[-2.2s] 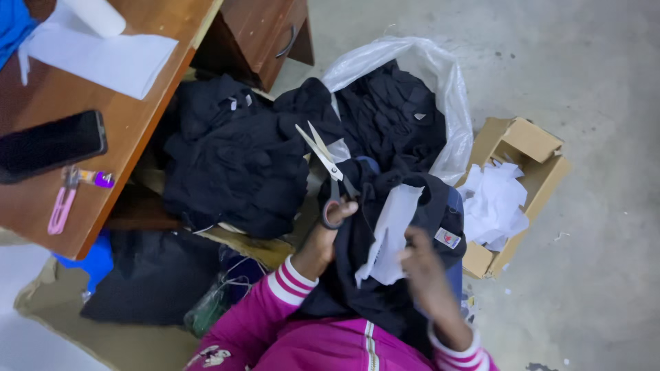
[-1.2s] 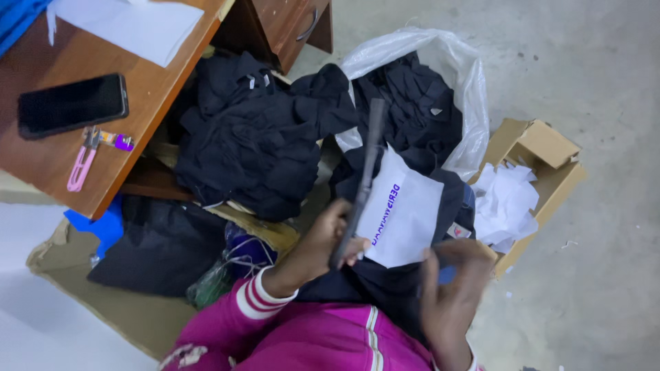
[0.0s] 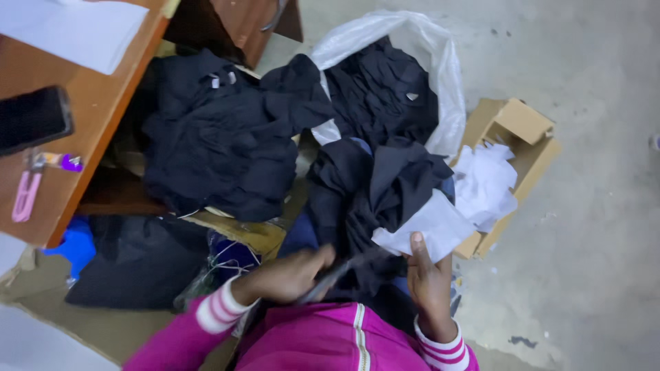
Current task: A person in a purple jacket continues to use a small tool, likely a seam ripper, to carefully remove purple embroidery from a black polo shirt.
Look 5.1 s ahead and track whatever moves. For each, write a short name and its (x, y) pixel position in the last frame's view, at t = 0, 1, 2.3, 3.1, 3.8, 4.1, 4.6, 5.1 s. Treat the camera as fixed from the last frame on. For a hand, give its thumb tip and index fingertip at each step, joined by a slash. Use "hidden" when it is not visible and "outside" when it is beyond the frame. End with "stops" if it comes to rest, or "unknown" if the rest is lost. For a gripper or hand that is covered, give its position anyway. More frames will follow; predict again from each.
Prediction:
black-handled scissors: (345, 266) (349, 266) (408, 166) (304, 148) (348, 184) (353, 184) (343, 248) (357, 244)
black polo shirt: (376, 206) (373, 199) (412, 213) (377, 234) (387, 217) (384, 212) (366, 191) (368, 191)
white backing paper piece: (428, 229) (416, 240) (478, 187) hidden hidden hidden hidden hidden
white backing paper piece: hidden hidden (371, 213) (388, 183) (392, 187) (406, 184) (443, 198) (433, 204)
left hand: (333, 292)/(327, 279) (315, 304)/(314, 283) (390, 187)/(384, 163) (353, 184)/(326, 200) (356, 230)/(338, 213) (359, 229)/(348, 214) (329, 295)/(323, 278) (337, 281)/(340, 251)
right hand: (420, 240)/(423, 223) (385, 263)/(390, 242) (480, 190)/(471, 190) (422, 212)/(420, 201) (351, 242)/(359, 222) (378, 226)/(378, 212) (421, 212)/(420, 212) (419, 223)/(406, 242)

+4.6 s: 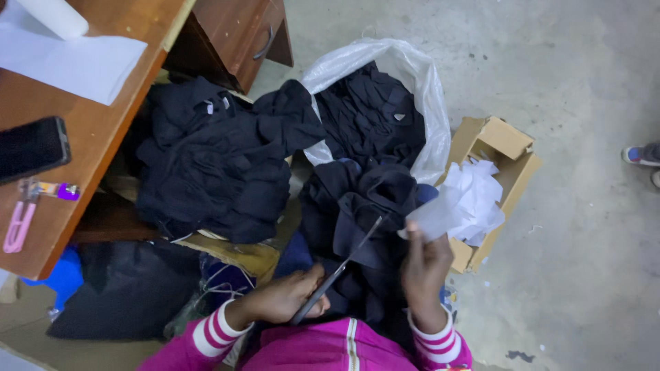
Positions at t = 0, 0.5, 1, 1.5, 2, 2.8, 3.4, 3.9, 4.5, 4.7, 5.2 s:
black-handled scissors: (340, 268) (354, 264) (341, 258) (349, 272) (360, 272) (354, 271) (385, 216) (153, 126) (204, 97) (209, 104) (359, 193)
black polo shirt: (361, 211) (363, 212) (362, 212) (365, 216) (365, 217) (372, 213) (356, 201) (226, 155) (207, 149) (197, 147) (197, 147)
white backing paper piece: (435, 216) (425, 222) (415, 253) (411, 259) (401, 282) (377, 285) (389, 274) (494, 268) (481, 238) (483, 211) hidden
left hand: (328, 317)/(321, 300) (335, 302)/(337, 272) (304, 278)/(308, 270) (321, 308)/(316, 272) (327, 302)/(327, 274) (315, 300)/(321, 270) (360, 237)/(360, 217) (136, 156)/(123, 148) (196, 127)/(179, 109) (208, 141)/(182, 126) (359, 219)/(355, 216)
right hand: (415, 231)/(414, 231) (413, 241)/(402, 260) (474, 268)/(425, 234) (417, 271)/(411, 255) (406, 294)/(424, 325) (388, 288)/(387, 284) (422, 266)/(420, 259) (467, 303)/(465, 287) (476, 242)/(489, 241) (488, 225)/(492, 222) (414, 226)/(422, 225)

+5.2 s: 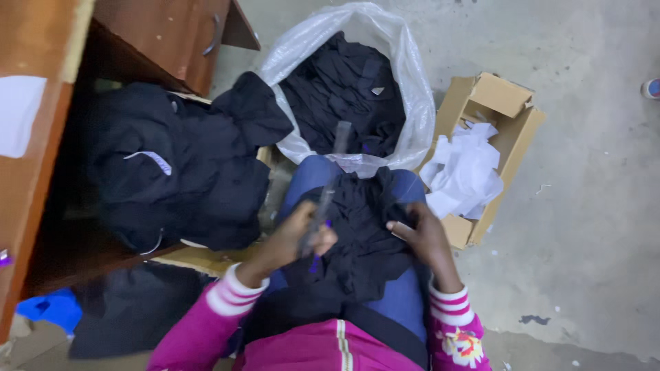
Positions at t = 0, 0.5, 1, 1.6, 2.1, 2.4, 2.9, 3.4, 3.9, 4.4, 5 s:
black-handled scissors: (325, 201) (346, 232) (402, 251) (368, 227) (361, 240) (381, 245) (280, 159) (361, 220) (276, 232) (333, 173) (290, 190)
black polo shirt: (356, 237) (365, 260) (371, 259) (374, 259) (364, 261) (357, 258) (334, 259) (364, 229) (366, 203) (355, 214) (349, 212)
white backing paper piece: hidden hidden hidden hidden hidden hidden (370, 256) (423, 247) (386, 208) (351, 189) (333, 224)
left hand: (326, 229)/(324, 226) (357, 275)/(334, 262) (392, 291)/(372, 264) (370, 276)/(365, 257) (364, 324)/(379, 264) (374, 335)/(393, 288) (291, 203)/(270, 189) (363, 262)/(343, 238) (270, 267)/(273, 246) (340, 222)/(324, 185) (316, 240)/(304, 213)
right hand: (393, 223)/(404, 220) (421, 289)/(425, 275) (424, 290)/(459, 275) (391, 303)/(384, 294) (381, 269)/(382, 276) (371, 267)/(377, 275) (393, 270)/(400, 260) (478, 232)/(460, 257) (438, 184)/(410, 188) (363, 183)/(374, 193) (358, 231)/(380, 211)

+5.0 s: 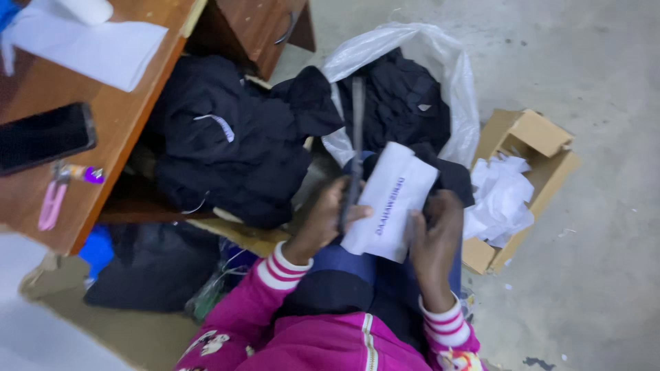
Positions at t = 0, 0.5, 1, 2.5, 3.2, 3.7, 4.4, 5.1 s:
black-handled scissors: (357, 165) (372, 174) (331, 248) (397, 234) (397, 231) (408, 209) (427, 111) (356, 137)
black polo shirt: (418, 191) (419, 196) (403, 192) (396, 189) (399, 187) (398, 185) (437, 193) (433, 190)
white backing paper piece: (392, 203) (390, 202) (429, 211) (440, 226) (436, 227) (428, 222) (508, 200) hidden
white backing paper piece: hidden hidden hidden hidden hidden hidden (414, 200) (403, 170)
left hand: (374, 215)/(364, 190) (381, 227)/(377, 204) (320, 295)/(316, 288) (398, 275)/(388, 259) (386, 270)/(391, 254) (405, 254)/(398, 235) (424, 162)/(426, 140) (399, 190)/(382, 166)
right hand: (416, 214)/(440, 198) (375, 248)/(382, 232) (436, 248)/(433, 228) (417, 270)/(411, 260) (414, 273)/(407, 264) (413, 264)/(398, 274) (509, 204)/(492, 212) (423, 201)/(409, 191)

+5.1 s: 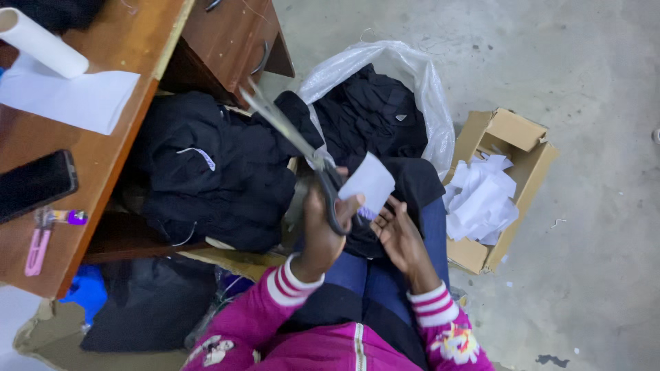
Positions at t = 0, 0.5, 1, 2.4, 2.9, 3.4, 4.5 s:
black-handled scissors: (320, 160) (329, 237) (319, 221) (335, 269) (327, 281) (335, 293) (347, 276)
black polo shirt: (397, 201) (389, 256) (388, 241) (383, 215) (380, 214) (382, 219) (384, 218)
white backing paper piece: (367, 185) (386, 254) (358, 207) (396, 249) (390, 254) (391, 270) (372, 280)
left hand: (366, 205)/(348, 184) (349, 297)/(350, 264) (341, 257)/(329, 235) (310, 294)/(320, 265) (296, 304)/(308, 274) (314, 330)/(313, 318) (319, 308)/(326, 294)
right hand: (396, 213)/(382, 204) (412, 206)/(416, 203) (340, 265)/(345, 244) (420, 277)/(402, 252) (390, 259)/(385, 259) (385, 282)/(382, 283) (376, 285)/(375, 275)

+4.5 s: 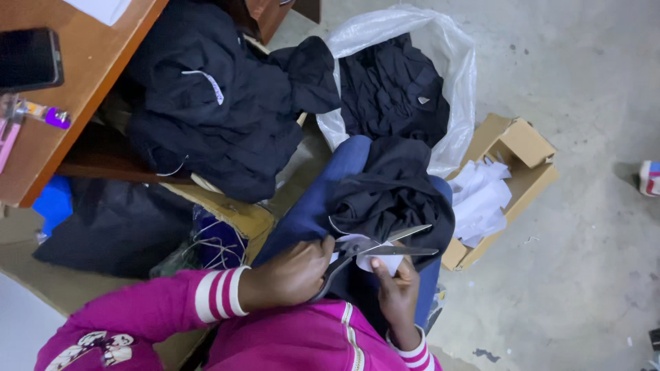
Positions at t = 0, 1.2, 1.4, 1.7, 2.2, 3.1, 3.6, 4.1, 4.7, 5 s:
black-handled scissors: (353, 248) (398, 91) (408, 85) (291, 84) (183, 47) outside outside outside outside outside
black polo shirt: (392, 196) (366, 185) (388, 178) (339, 126) (235, 126) (215, 112) stops
black polo shirt: hidden hidden hidden hidden hidden hidden hidden (397, 93) (395, 66) (407, 155)
pink thread snips: (8, 134) (8, 134) (8, 134) (8, 134) (8, 134) (8, 134) (8, 134) (146, 119) (304, 146) (357, 197)
white backing paper piece: (376, 258) (480, 181) hidden hidden hidden hidden hidden hidden hidden hidden
left hand: (318, 273)/(327, 262) (367, 183)/(365, 142) (388, 204)/(392, 156) (330, 149)/(313, 99) (206, 77)/(176, 36) outside (21, 121)/outside (142, 132)/(152, 138) (328, 153)/(329, 142) (352, 196)/(374, 186)
right hand: (380, 263)/(380, 253) (455, 195)/(479, 185) (396, 180)/(420, 153) (311, 170)/(318, 132) (274, 173)/(258, 161) (332, 186)/(328, 173) (335, 187)/(331, 177) (399, 147)/(413, 127) (394, 93)/(394, 112) (464, 220)/(462, 237)

